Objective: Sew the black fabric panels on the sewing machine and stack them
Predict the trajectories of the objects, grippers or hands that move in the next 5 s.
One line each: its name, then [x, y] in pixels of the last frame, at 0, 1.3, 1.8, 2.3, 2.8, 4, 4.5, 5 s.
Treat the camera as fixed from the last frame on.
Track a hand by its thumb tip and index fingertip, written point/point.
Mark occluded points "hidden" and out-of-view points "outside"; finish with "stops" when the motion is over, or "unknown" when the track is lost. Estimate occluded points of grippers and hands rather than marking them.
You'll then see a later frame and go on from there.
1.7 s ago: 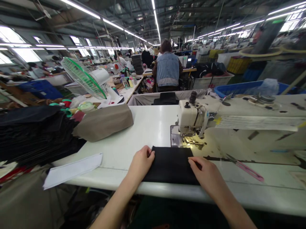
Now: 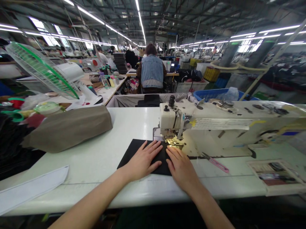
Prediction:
black fabric panel with olive backing: [145, 156] [145, 136] [144, 132] [144, 131] [137, 133] [147, 156] [146, 155] [145, 142]
left hand: [162, 163]/[164, 147] [159, 153]/[166, 147] [159, 147]/[165, 141] [158, 145]/[160, 134] [132, 129]/[134, 123] [160, 160]/[165, 148] [158, 164]/[167, 154] [158, 161]/[166, 154]
right hand: [169, 159]/[164, 150] [169, 152]/[165, 148] [171, 157]/[166, 151] [172, 157]/[167, 153] [174, 160]/[170, 156] [170, 158]/[164, 151] [170, 163]/[165, 156] [170, 160]/[165, 155]

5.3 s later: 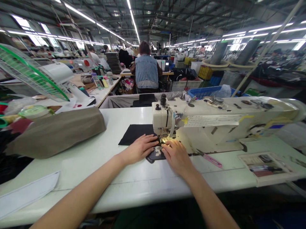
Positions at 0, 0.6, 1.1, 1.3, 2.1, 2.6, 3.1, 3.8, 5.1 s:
black fabric panel with olive backing: [140, 135] [140, 133] [139, 136] [137, 139] [146, 99] stops
black fabric panel with olive backing: [61, 132] [61, 132] [61, 132] [61, 132] [55, 135] [53, 134] [136, 176] [145, 166] [142, 170]
left hand: [153, 149]/[160, 144] [153, 145]/[158, 140] [150, 150]/[156, 143] [146, 153]/[151, 145] [87, 129]/[90, 130] [71, 121]/[73, 124] [134, 197]/[138, 202] [126, 164]/[131, 156] [126, 164]/[121, 170]
right hand: [164, 149]/[161, 147] [166, 156]/[162, 152] [168, 157]/[164, 155] [167, 157]/[163, 155] [164, 164]/[164, 156] [166, 162]/[164, 156] [163, 182]/[157, 171] [161, 153]/[162, 150] [160, 162]/[155, 157]

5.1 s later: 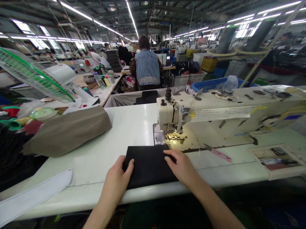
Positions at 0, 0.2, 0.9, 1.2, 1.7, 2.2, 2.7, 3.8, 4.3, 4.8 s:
black fabric panel with olive backing: [150, 165] [150, 166] [151, 167] [151, 166] [146, 170] [147, 172] [150, 173] [147, 153] [145, 141] [144, 129]
left hand: [133, 160]/[130, 165] [134, 160]/[130, 167] [134, 160]/[130, 166] [134, 159]/[131, 165] [129, 157]/[127, 163] [137, 163]/[148, 155] [157, 169]/[159, 152] [163, 158]/[167, 144] [161, 160]/[169, 152] [159, 141]/[165, 136]
right hand: [167, 157]/[162, 152] [168, 159]/[163, 154] [169, 158]/[164, 154] [169, 158]/[164, 154] [168, 159]/[165, 156] [165, 160]/[154, 153] [173, 168]/[167, 156] [169, 155]/[165, 147] [171, 157]/[166, 151] [169, 147]/[166, 144]

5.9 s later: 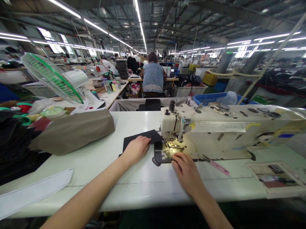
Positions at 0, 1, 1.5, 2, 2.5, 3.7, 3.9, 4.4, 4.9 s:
black fabric panel with olive backing: [141, 141] [150, 162] [148, 159] [146, 155] [145, 139] [144, 139] [153, 104] stops
left hand: [145, 144]/[151, 139] [162, 171]/[168, 153] [161, 168]/[167, 151] [160, 183]/[173, 171] [159, 155]/[167, 149] [154, 151]/[156, 143] [149, 148]/[148, 136] [101, 129]/[104, 130] [101, 128]/[103, 128]
right hand: [174, 161]/[170, 159] [169, 165]/[166, 157] [168, 162]/[165, 155] [172, 175]/[168, 168] [169, 154]/[167, 152] [177, 164]/[175, 158] [176, 165]/[175, 158] stops

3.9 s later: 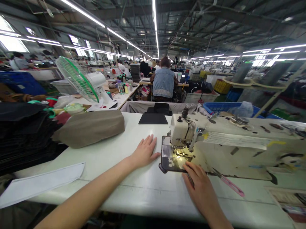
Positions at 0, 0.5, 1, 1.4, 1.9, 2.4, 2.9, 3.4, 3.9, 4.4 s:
black fabric panel with olive backing: [91, 128] [92, 129] [93, 124] [153, 184] [165, 171] [168, 184] [165, 174] [162, 175] stops
left hand: [157, 152]/[157, 139] [115, 127]/[116, 128] [116, 126]/[117, 127] [152, 208]/[158, 215] [151, 174]/[151, 163] [141, 189]/[154, 185] [148, 165]/[143, 172] [146, 165]/[142, 169] [146, 165]/[142, 169] [146, 162]/[142, 167]
right hand: [185, 174]/[183, 166] [184, 178]/[183, 167] [185, 176]/[183, 167] [181, 194]/[174, 188] [177, 167]/[180, 174] [191, 184]/[188, 183] [182, 168]/[183, 161] [181, 172]/[178, 169] [184, 174]/[180, 172] [183, 174]/[180, 175]

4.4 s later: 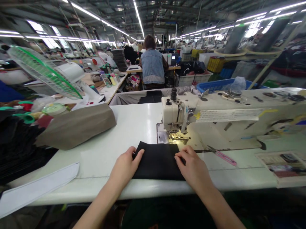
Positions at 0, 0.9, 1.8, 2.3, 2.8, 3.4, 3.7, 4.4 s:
black fabric panel with olive backing: [158, 162] [159, 164] [160, 162] [150, 153] [150, 151] [150, 147] [149, 136] [148, 128]
left hand: [141, 152]/[138, 158] [138, 153]/[137, 158] [157, 163]/[151, 146] [165, 161]/[166, 143] [165, 158]/[166, 141] [165, 173]/[174, 162] [163, 156]/[170, 148] [162, 142]/[168, 136]
right hand: [178, 157]/[176, 158] [178, 157]/[176, 159] [179, 166]/[176, 152] [172, 157]/[168, 146] [172, 155]/[168, 145] [177, 169]/[171, 159] [173, 152]/[169, 148] [174, 153]/[172, 146]

